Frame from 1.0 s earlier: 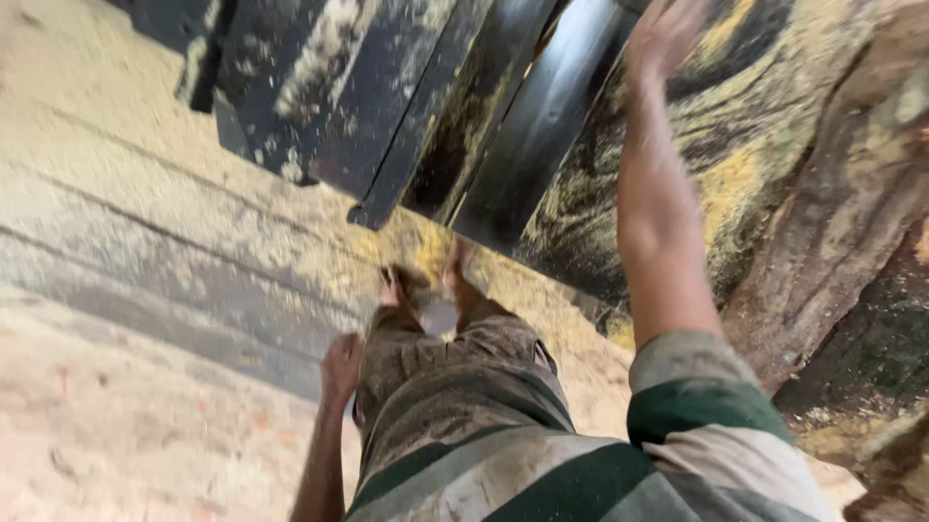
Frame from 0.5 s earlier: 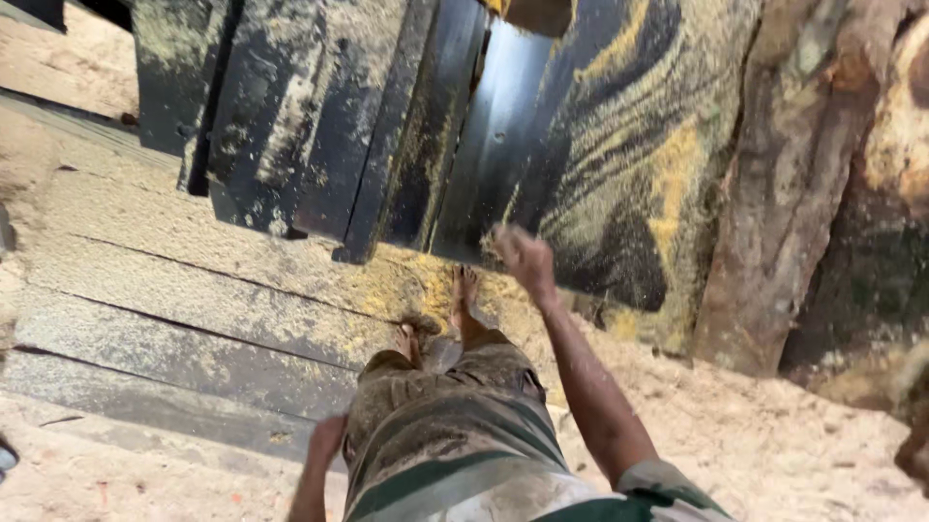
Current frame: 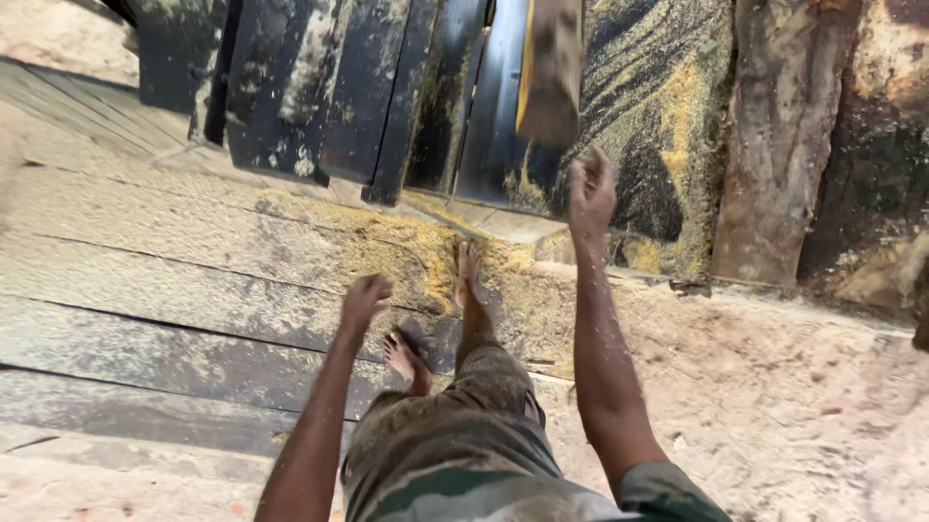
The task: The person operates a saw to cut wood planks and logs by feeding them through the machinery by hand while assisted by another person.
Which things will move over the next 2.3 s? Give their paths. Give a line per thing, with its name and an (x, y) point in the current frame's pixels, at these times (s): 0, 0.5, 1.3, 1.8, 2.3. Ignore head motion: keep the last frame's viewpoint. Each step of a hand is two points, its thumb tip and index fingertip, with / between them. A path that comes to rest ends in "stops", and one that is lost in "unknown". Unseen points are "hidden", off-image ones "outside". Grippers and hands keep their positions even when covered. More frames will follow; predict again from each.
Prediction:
long bark-covered wood slab: (552, 70) (532, 197) (429, 187) (410, 103) (437, 24)
left hand: (383, 275)/(386, 277) (478, 275)/(478, 271) (368, 347)/(379, 340) (357, 224)/(374, 187) (389, 30)/outside
right hand: (577, 162)/(595, 146) (523, 259)/(543, 237) (417, 322)/(445, 280) (384, 256)/(426, 184) (455, 152)/(479, 134)

